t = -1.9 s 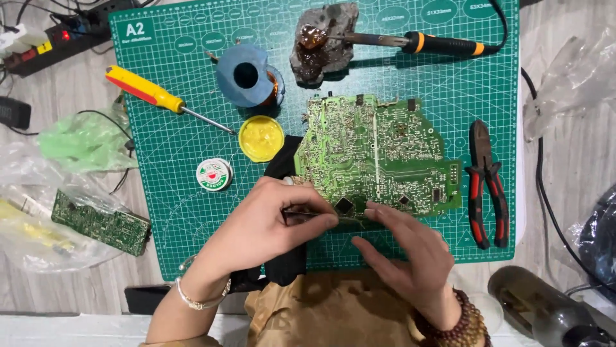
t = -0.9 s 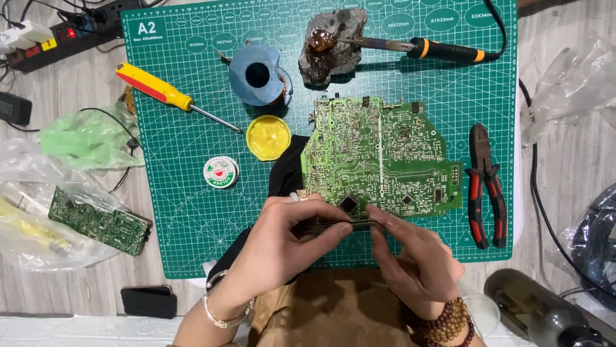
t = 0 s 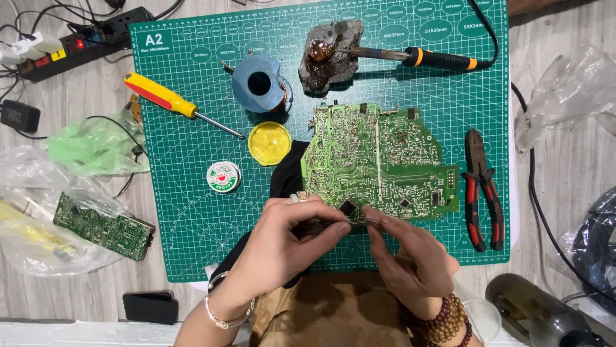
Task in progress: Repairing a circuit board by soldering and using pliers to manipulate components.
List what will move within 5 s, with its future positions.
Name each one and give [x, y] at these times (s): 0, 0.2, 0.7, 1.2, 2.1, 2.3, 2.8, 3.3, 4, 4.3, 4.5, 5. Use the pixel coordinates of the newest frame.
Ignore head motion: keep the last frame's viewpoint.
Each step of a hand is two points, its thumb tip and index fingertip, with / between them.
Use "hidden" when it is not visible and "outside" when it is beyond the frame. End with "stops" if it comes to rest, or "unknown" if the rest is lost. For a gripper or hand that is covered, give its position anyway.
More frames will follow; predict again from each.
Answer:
black and orange soldering iron: [410, 56] [410, 56] [410, 56] [412, 59] [464, 137] [468, 135] [507, 129] [484, 152] [459, 166] stops
thin metal tweezers: [325, 223] [323, 222] [304, 216] [285, 201] [309, 170] [319, 165] [329, 162] stops
left hand: [346, 232]/[348, 229] [345, 232]/[348, 229] [334, 217]/[336, 216] [306, 201]/[312, 200] [322, 179]/[323, 177] [335, 171]/[331, 172] [342, 171]/[338, 170] [346, 167]/[343, 168] stops
right hand: [373, 231]/[388, 218] [371, 230]/[385, 217] [393, 216]/[417, 191] [453, 54]/[428, 72] [477, 111]/[465, 122] [477, 123]/[464, 129] [525, 137]/[530, 142] [518, 158]/[493, 163] [498, 170]/[482, 179] [494, 169]/[480, 178] stops

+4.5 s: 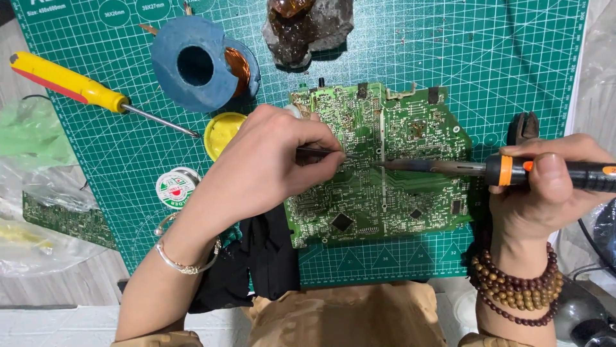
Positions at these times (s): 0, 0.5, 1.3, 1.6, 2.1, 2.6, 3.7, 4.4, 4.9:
thin metal tweezers: [317, 152] [316, 152] [319, 155] [320, 156] [321, 156] [321, 156] [321, 155] [325, 162] [328, 168]

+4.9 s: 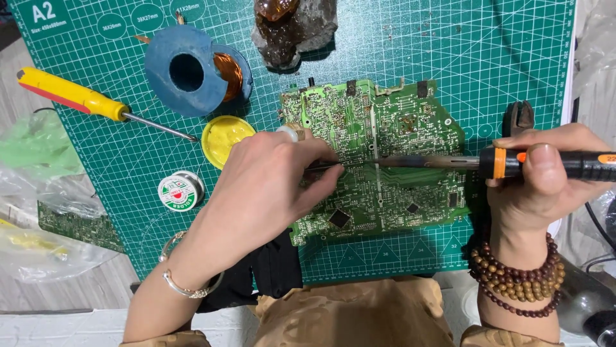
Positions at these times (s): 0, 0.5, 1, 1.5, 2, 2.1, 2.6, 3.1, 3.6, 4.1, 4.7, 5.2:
thin metal tweezers: [321, 167] [320, 171] [319, 179] [325, 191] [327, 189] [326, 190] [329, 189] [330, 191] [332, 190] stops
left hand: [334, 174]/[326, 170] [331, 178]/[321, 172] [320, 186]/[317, 166] [328, 188]/[329, 168] [328, 183]/[330, 169] stops
right hand: [540, 147]/[516, 150] [541, 148]/[514, 148] [537, 146]/[512, 151] [537, 145]/[515, 148] [539, 146]/[511, 148] [539, 145]/[510, 149] [537, 146]/[511, 149] [534, 146]/[510, 150] [530, 147]/[510, 150] stops

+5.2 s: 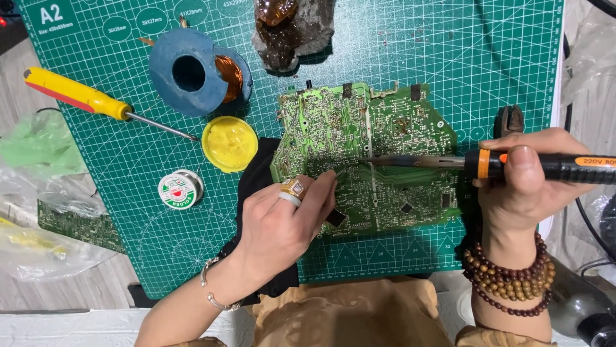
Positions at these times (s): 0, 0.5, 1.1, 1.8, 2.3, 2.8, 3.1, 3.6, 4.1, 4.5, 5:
thin metal tweezers: [331, 186] [334, 170] [348, 165] stops
left hand: [326, 182]/[329, 167] [315, 187]/[327, 162] [325, 193]/[343, 163] [327, 194]/[343, 161] [330, 196]/[346, 163] stops
right hand: [518, 147]/[501, 153] [514, 148]/[496, 152] [511, 147]/[490, 151] stops

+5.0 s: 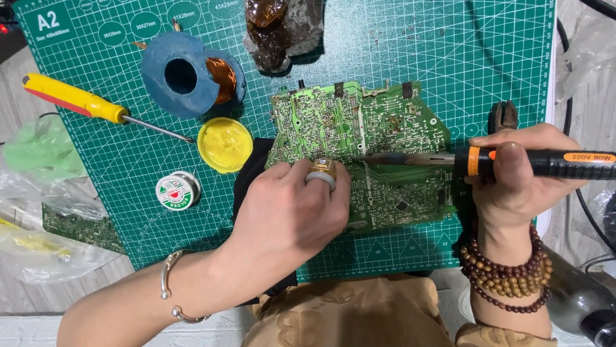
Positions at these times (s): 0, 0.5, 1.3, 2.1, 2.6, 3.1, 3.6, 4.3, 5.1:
left hand: [326, 197]/[340, 163] [322, 195]/[339, 162] [324, 192]/[338, 160] [323, 190]/[338, 161] [324, 180]/[326, 163] [326, 181]/[332, 153] [328, 182]/[332, 153] [319, 197]/[350, 174] [318, 200]/[349, 176]
right hand: [509, 144]/[487, 149] [507, 145]/[485, 149] [508, 144]/[487, 149] [507, 144]/[484, 149] [509, 148]/[485, 150] [510, 146]/[484, 148] [510, 146]/[487, 147] [519, 133]/[494, 139] [510, 131]/[488, 137]

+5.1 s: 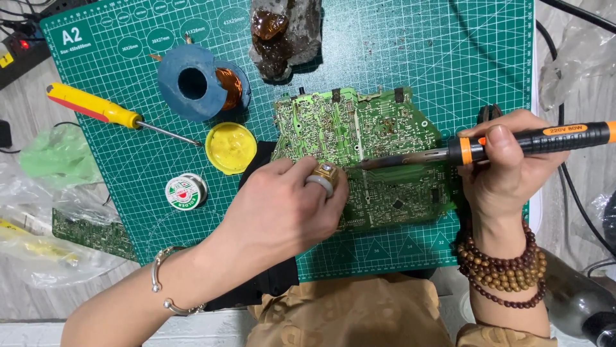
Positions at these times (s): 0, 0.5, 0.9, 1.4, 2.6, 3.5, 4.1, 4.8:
left hand: [317, 199]/[346, 175] [318, 182]/[328, 164] [319, 181]/[326, 164] [325, 168]/[317, 182] [334, 170]/[327, 186] [338, 172]/[332, 184] stops

